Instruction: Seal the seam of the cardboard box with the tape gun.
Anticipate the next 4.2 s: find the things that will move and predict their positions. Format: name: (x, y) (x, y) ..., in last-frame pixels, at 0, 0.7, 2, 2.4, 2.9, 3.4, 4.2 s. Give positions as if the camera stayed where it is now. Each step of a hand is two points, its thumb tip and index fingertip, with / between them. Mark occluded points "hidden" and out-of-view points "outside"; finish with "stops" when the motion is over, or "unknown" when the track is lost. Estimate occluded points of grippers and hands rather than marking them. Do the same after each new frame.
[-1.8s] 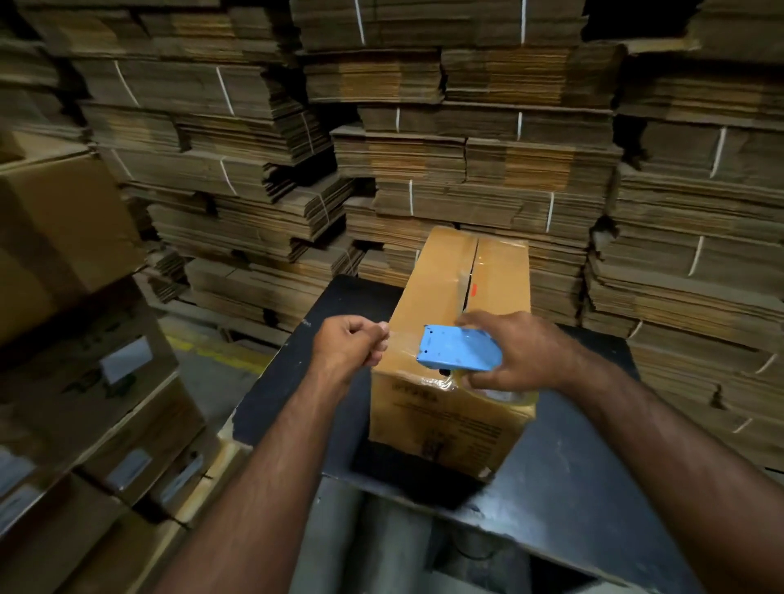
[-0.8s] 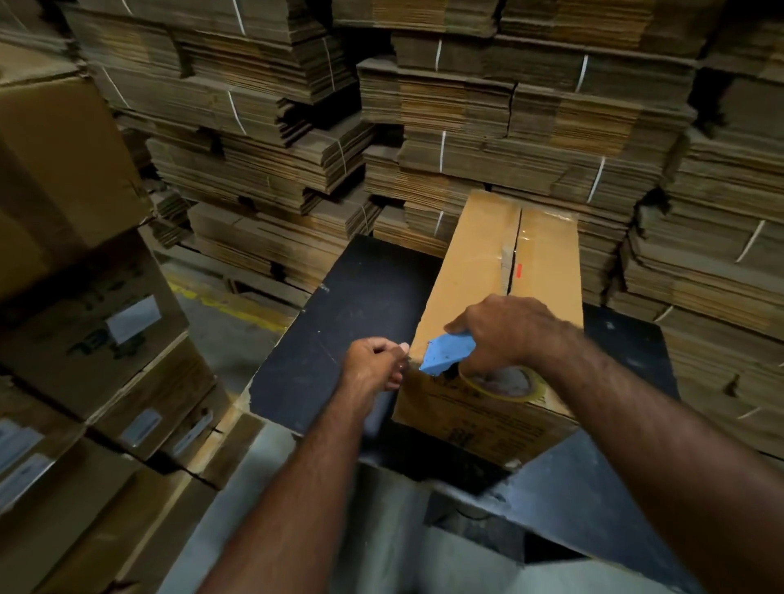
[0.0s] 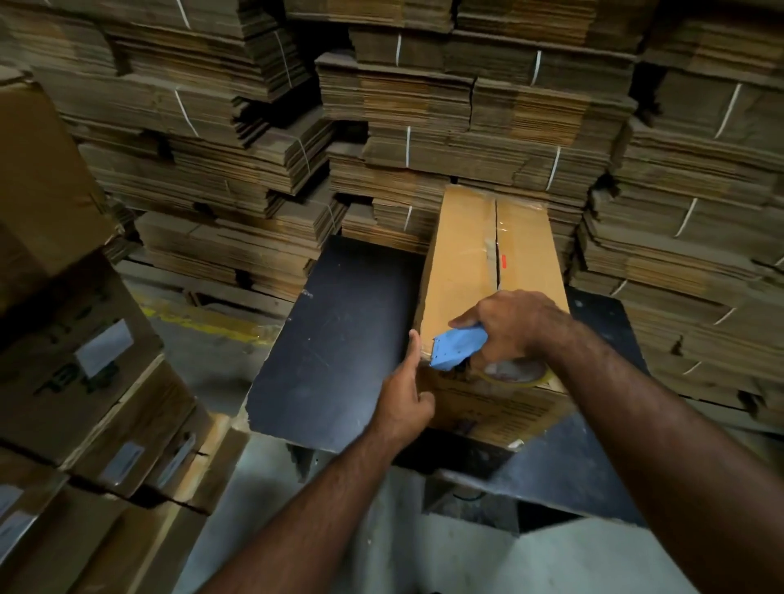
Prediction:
blue tape gun: (478, 353) (476, 349) (556, 365) (563, 352) (591, 363) (650, 367) (689, 394)
left hand: (425, 397)/(413, 331) (414, 379)/(409, 337) (453, 375)/(458, 339) (443, 358)/(446, 330) (444, 365)/(454, 330) (467, 380)/(490, 343) (500, 402)/(527, 357)
right hand: (468, 363)/(450, 322) (464, 359)/(448, 315) (510, 368)/(484, 330) (514, 356)/(485, 315) (543, 367)/(512, 328) (594, 371)/(552, 328) (629, 397)/(590, 343)

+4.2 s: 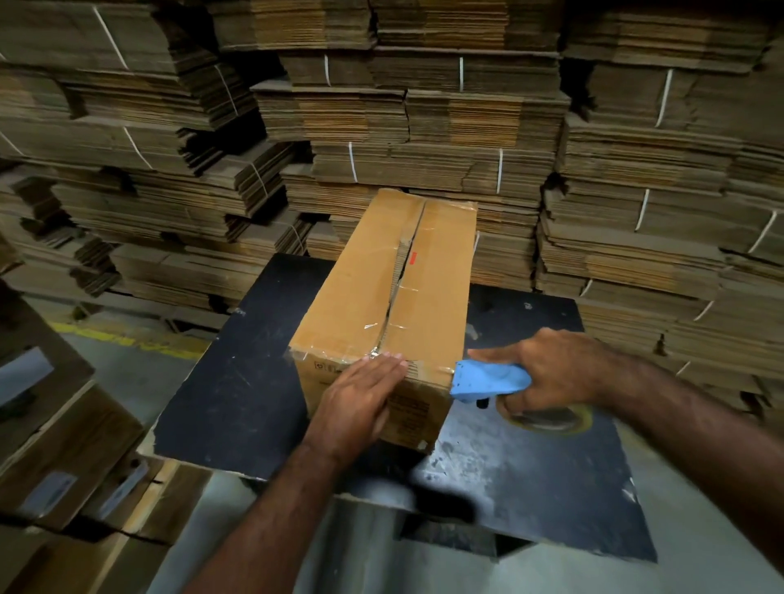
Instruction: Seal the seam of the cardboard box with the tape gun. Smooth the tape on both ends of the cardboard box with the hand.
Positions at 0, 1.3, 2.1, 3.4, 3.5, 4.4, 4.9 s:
brown cardboard box: (392, 312) (400, 305) (395, 302) (387, 310) (385, 309) (367, 290) (358, 290)
blue tape gun: (512, 389) (514, 408) (525, 417) (552, 457) stops
left hand: (383, 412)/(405, 362) (434, 436)/(466, 385) (429, 428)/(465, 388) (284, 349)/(301, 368) (274, 353)/(301, 378) (289, 340)/(285, 348) (269, 318)/(297, 321)
right hand: (493, 398)/(461, 342) (502, 413)/(480, 358) (518, 428)/(513, 385) (373, 335)/(373, 317) (328, 335)/(331, 317) (294, 351)/(313, 312) (305, 366)/(309, 310)

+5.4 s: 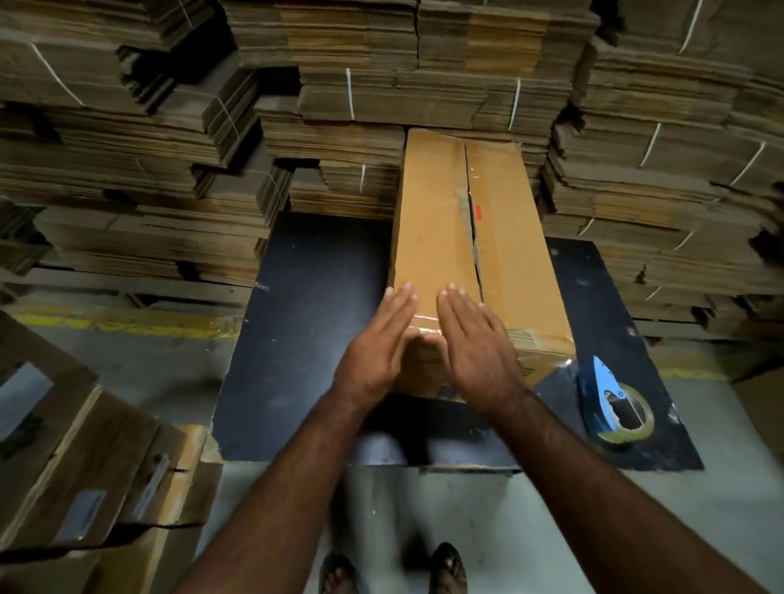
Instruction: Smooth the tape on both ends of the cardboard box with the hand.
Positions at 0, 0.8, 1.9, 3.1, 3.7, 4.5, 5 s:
brown cardboard box: (473, 260) (472, 264) (479, 271) (489, 270) (507, 274) (505, 276) (498, 272)
left hand: (412, 330)/(413, 294) (400, 335)/(410, 295) (454, 343)/(462, 311) (489, 352)/(502, 321) (539, 360)/(545, 325) (518, 374)/(548, 329) (544, 364)/(568, 335)
right hand: (434, 332)/(446, 298) (421, 343)/(439, 297) (482, 340)/(491, 303) (539, 357)/(533, 314) (566, 356)/(555, 314) (573, 358)/(557, 324) (589, 346)/(570, 356)

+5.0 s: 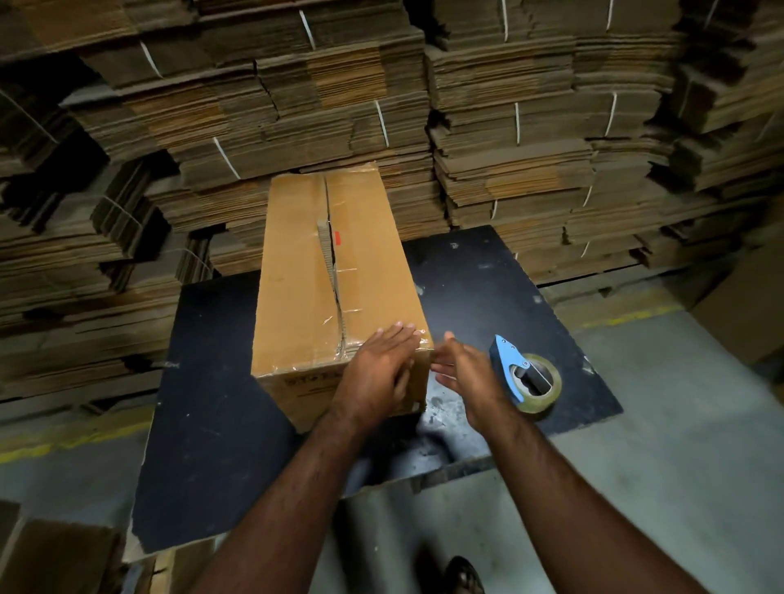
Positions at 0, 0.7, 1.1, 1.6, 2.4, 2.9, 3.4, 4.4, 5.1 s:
left hand: (404, 365)/(418, 332) (401, 366)/(421, 321) (395, 379)/(420, 327) (392, 377)/(419, 326) (364, 360)/(396, 316) (370, 355)/(390, 321) (365, 357)/(377, 297) (378, 354)/(379, 333) (369, 372)/(373, 325)
right hand: (446, 335)/(430, 350) (430, 334)/(432, 339) (429, 326)/(421, 332) (430, 347)/(435, 317) (419, 334)/(443, 325) (453, 318)/(434, 319) (432, 307)/(420, 320) (404, 347)/(413, 320) (407, 351)/(389, 322)

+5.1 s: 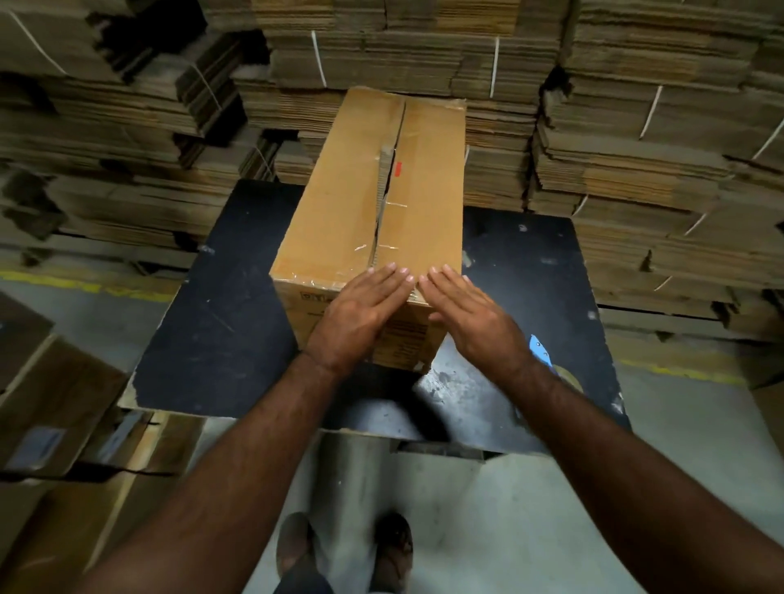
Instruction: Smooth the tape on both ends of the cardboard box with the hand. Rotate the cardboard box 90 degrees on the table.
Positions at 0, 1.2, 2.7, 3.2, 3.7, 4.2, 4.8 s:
brown cardboard box: (380, 227) (377, 221) (376, 228) (395, 276) (405, 271) (330, 220) (340, 203)
left hand: (386, 323)/(408, 276) (365, 316)/(385, 273) (314, 244)/(302, 221) (328, 313)/(313, 275) (356, 227)/(335, 219) (364, 165)/(327, 140) (334, 178)/(330, 164)
right hand: (433, 316)/(426, 279) (407, 308)/(404, 274) (434, 264)/(449, 257) (466, 323)/(480, 307) (463, 245)/(478, 247) (377, 233)/(392, 229) (381, 162)/(381, 169)

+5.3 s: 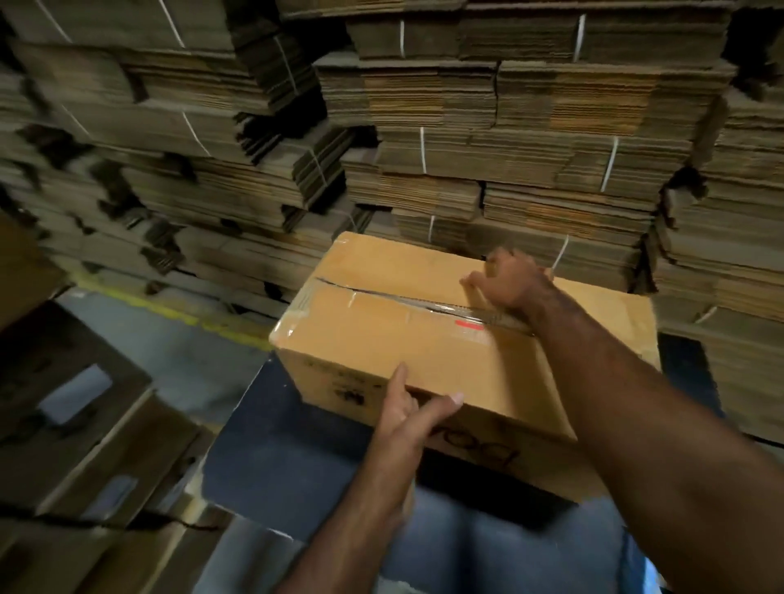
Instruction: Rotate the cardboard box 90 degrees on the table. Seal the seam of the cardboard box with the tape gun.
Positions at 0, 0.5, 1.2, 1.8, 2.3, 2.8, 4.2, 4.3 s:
brown cardboard box: (472, 349) (498, 350) (501, 417) (504, 440) (521, 437) (519, 425) (462, 550) (462, 550)
blue tape gun: (642, 573) (642, 573) (642, 573) (642, 573) (642, 573) outside outside outside
left hand: (468, 399)/(410, 358) (476, 281)/(459, 277) (454, 406)/(440, 355) (416, 521)/(449, 453) (460, 543)/(471, 464) (461, 567)/(467, 461) (407, 570)/(421, 545) (400, 555)/(411, 538)
right hand: (467, 272)/(491, 259) (547, 316)/(580, 303) (576, 447)/(610, 413) (511, 564)/(559, 485) outside/(684, 567) outside/(665, 573) outside outside

